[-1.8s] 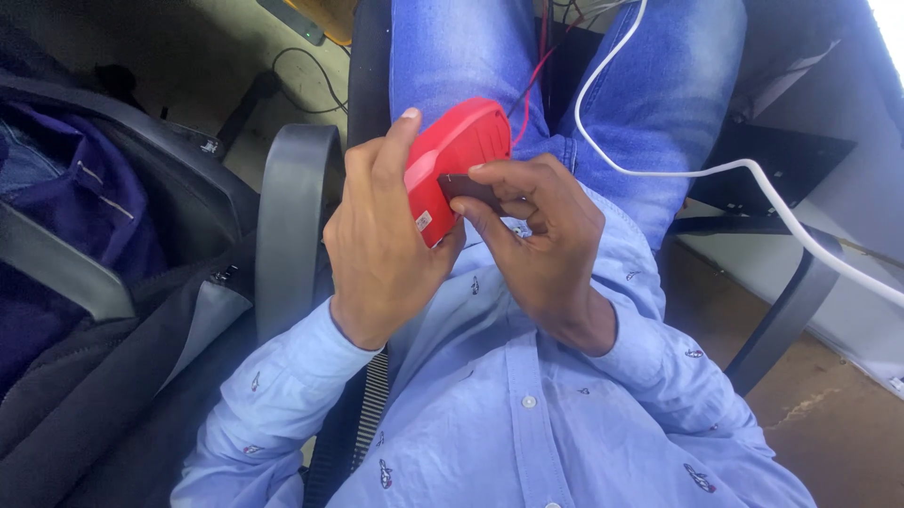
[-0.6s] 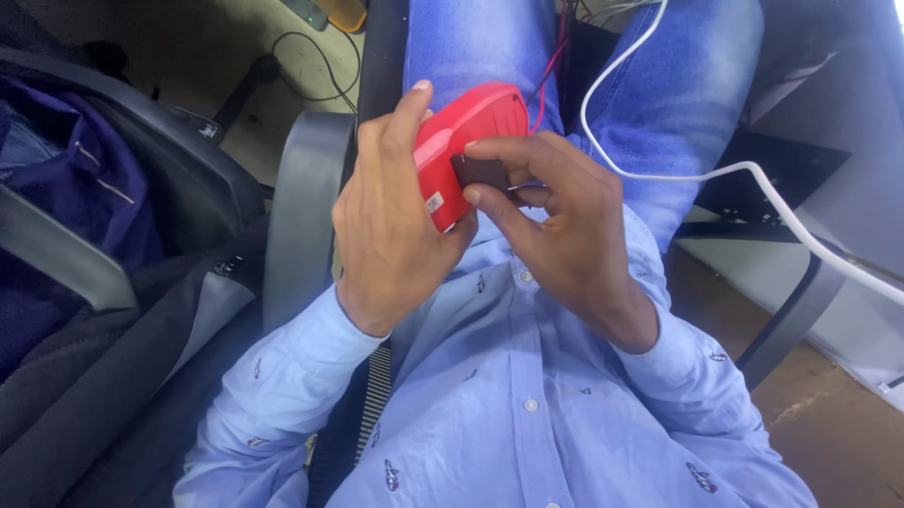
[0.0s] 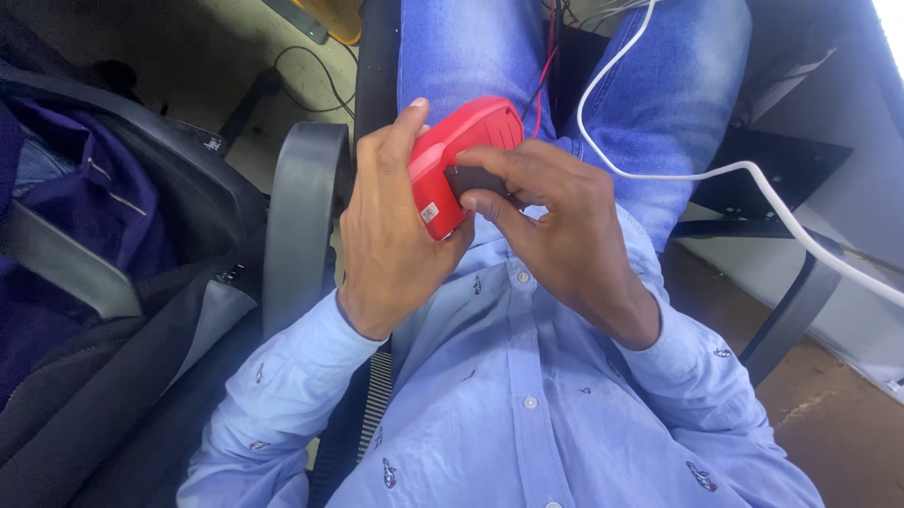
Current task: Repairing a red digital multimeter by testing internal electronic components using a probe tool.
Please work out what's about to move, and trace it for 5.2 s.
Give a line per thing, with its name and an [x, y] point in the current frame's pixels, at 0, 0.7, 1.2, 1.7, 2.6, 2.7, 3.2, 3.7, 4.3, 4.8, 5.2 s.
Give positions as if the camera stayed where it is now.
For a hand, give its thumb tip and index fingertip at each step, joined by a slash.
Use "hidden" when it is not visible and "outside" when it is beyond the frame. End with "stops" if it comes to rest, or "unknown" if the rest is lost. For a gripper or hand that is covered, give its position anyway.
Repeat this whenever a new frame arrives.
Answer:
red digital multimeter: [458, 161] [459, 163] [453, 163] [479, 165] [544, 261] [550, 266] [552, 285] [573, 290] [572, 276] [569, 268] [558, 270]
metal tweezers: hidden hidden hidden outside outside outside [902, 197] [872, 447] [756, 315] [743, 292] [705, 290]
small black plastic flap: [475, 181] [473, 186] [470, 182] [484, 179] [490, 258] [494, 257] [491, 277] [510, 292] [517, 284] stops
left hand: [473, 201]/[413, 102] [462, 204]/[417, 112] [457, 207]/[416, 114] [491, 210]/[455, 104] [523, 330]/[537, 190] [529, 334]/[541, 195] [514, 344]/[550, 210] [528, 348]/[565, 233] [535, 363]/[576, 227] [537, 340]/[558, 243] [526, 343]/[553, 259]
right hand: [467, 202]/[464, 152] [463, 194]/[461, 170] [457, 187]/[453, 166] [470, 199]/[481, 160] outside outside [826, 223]/[814, 217] [725, 439]/[727, 391] [638, 347]/[645, 301] [637, 344]/[639, 292] [642, 360]/[619, 305]

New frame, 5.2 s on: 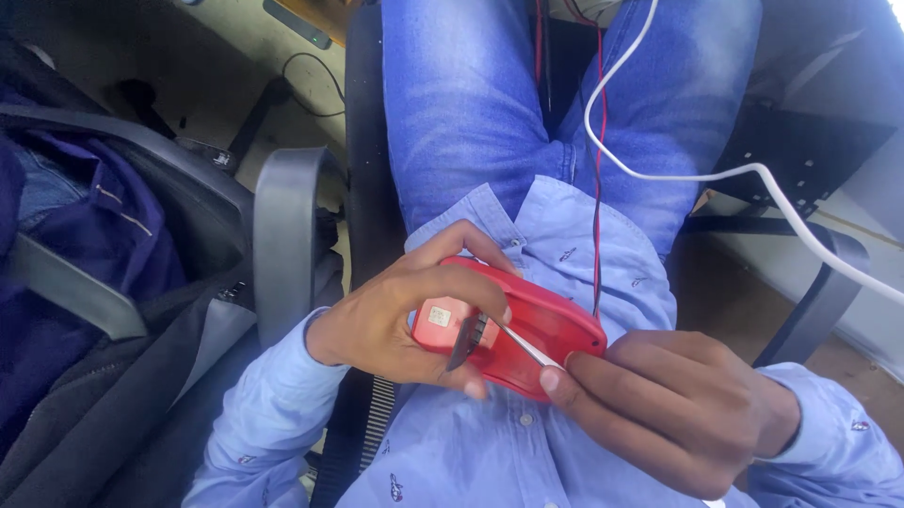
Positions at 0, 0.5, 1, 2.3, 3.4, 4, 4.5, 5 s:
red digital multimeter: [508, 329] [504, 338] [505, 344] [512, 343] [532, 305] [536, 302] [531, 301] [527, 302]
metal tweezers: [593, 398] [581, 391] [584, 387] [610, 413] [625, 326] [616, 330] [610, 339] [597, 334]
small black plastic flap: [465, 340] [464, 331] [474, 344] [460, 332] [491, 292] [497, 295] [496, 294] [494, 284]
left hand: [476, 405]/[502, 318] [460, 368]/[517, 301] [463, 415]/[512, 317] [431, 310]/[497, 275] [502, 298]/[488, 279] [498, 295]/[498, 285] [495, 297]/[500, 283] [492, 290]/[492, 276]
right hand: [595, 420]/[563, 370] [591, 428]/[561, 372] [599, 437]/[569, 380] [570, 412]/[565, 380] [560, 341]/[572, 303] [555, 338]/[568, 309] [547, 347]/[562, 322] [540, 347]/[551, 318]

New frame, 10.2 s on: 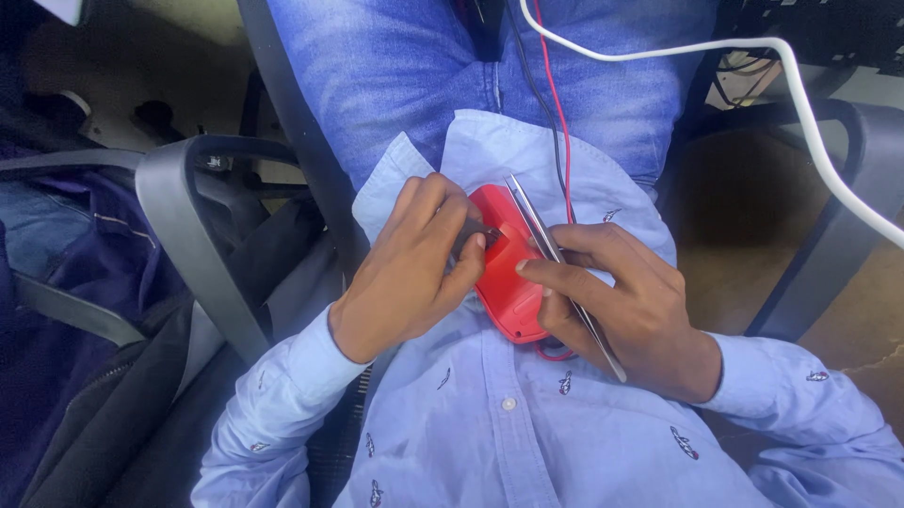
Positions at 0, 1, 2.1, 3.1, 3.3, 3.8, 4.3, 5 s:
metal tweezers: [566, 278] [563, 288] [594, 308] [582, 337] [581, 340] [576, 341] [568, 332] [571, 332]
right hand: [552, 292]/[534, 265] [546, 282]/[539, 267] [548, 288]/[545, 260] [541, 313]/[541, 286] [535, 316]/[542, 288] [534, 330]/[535, 288] [530, 322]/[532, 284] [543, 318]/[529, 284]

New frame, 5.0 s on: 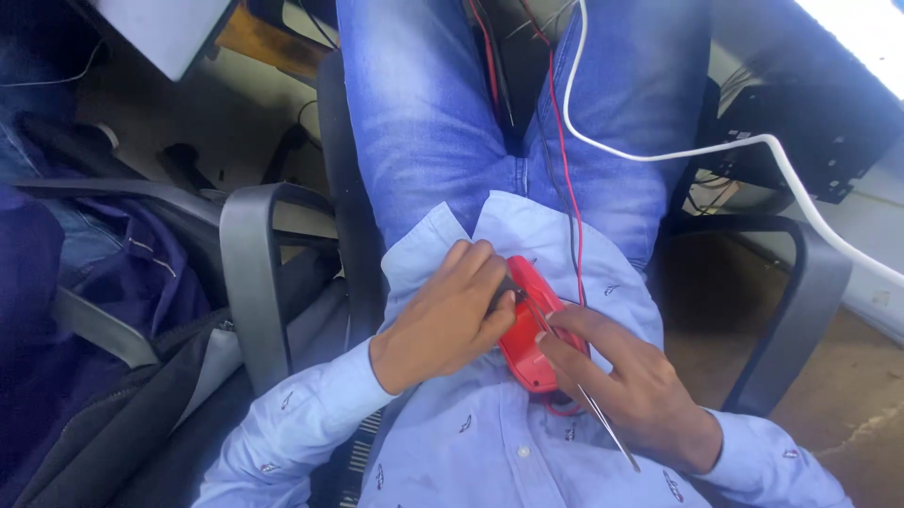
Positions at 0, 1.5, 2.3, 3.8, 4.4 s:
metal tweezers: [582, 385] [595, 331] [596, 359] [573, 379] [574, 382]
right hand: [556, 374]/[548, 340] [557, 361]/[562, 331] [573, 352]/[564, 330] [564, 375]/[545, 346] [558, 379]/[548, 349]

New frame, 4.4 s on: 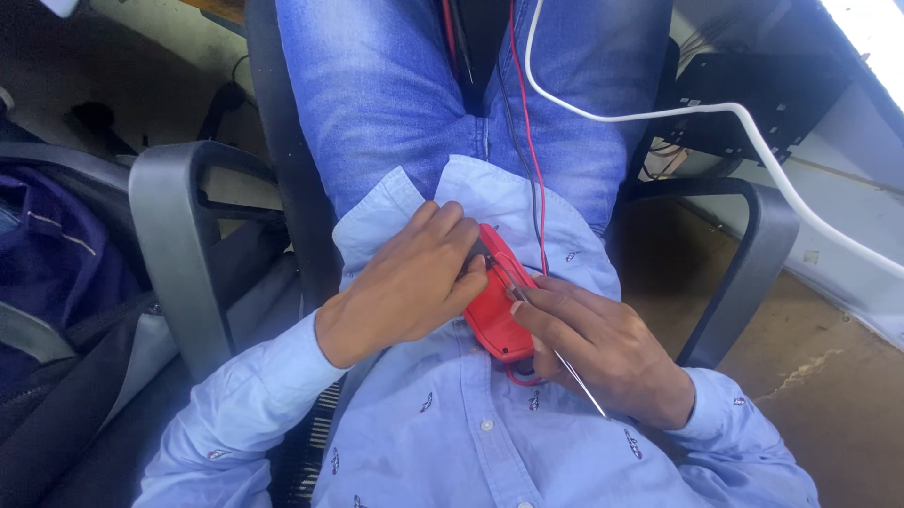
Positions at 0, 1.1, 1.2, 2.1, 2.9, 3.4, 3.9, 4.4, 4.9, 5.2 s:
metal tweezers: [551, 341] [556, 342] [555, 343] [563, 336] [576, 329] [588, 340] [655, 335] [610, 355] [575, 360] [566, 356]
small black plastic flap: [479, 255] [476, 257] [475, 258] [468, 261] [464, 266] [460, 274] [460, 282] [464, 290] stops
left hand: [479, 266]/[461, 251] [476, 269]/[460, 254] [475, 270]/[462, 261] [476, 299]/[471, 246] [470, 306]/[475, 225] [470, 311]/[481, 226] [475, 312]/[479, 228] [479, 320]/[502, 250] [471, 310]/[500, 244] [471, 306]/[499, 243]
right hand: [535, 340]/[525, 310] [537, 339]/[527, 313] [535, 342]/[528, 313] [543, 330]/[534, 306] [564, 332]/[539, 304] [545, 338]/[549, 317] [579, 317]/[606, 309] [544, 325]/[576, 322] [521, 325]/[539, 325] [513, 329]/[535, 325]

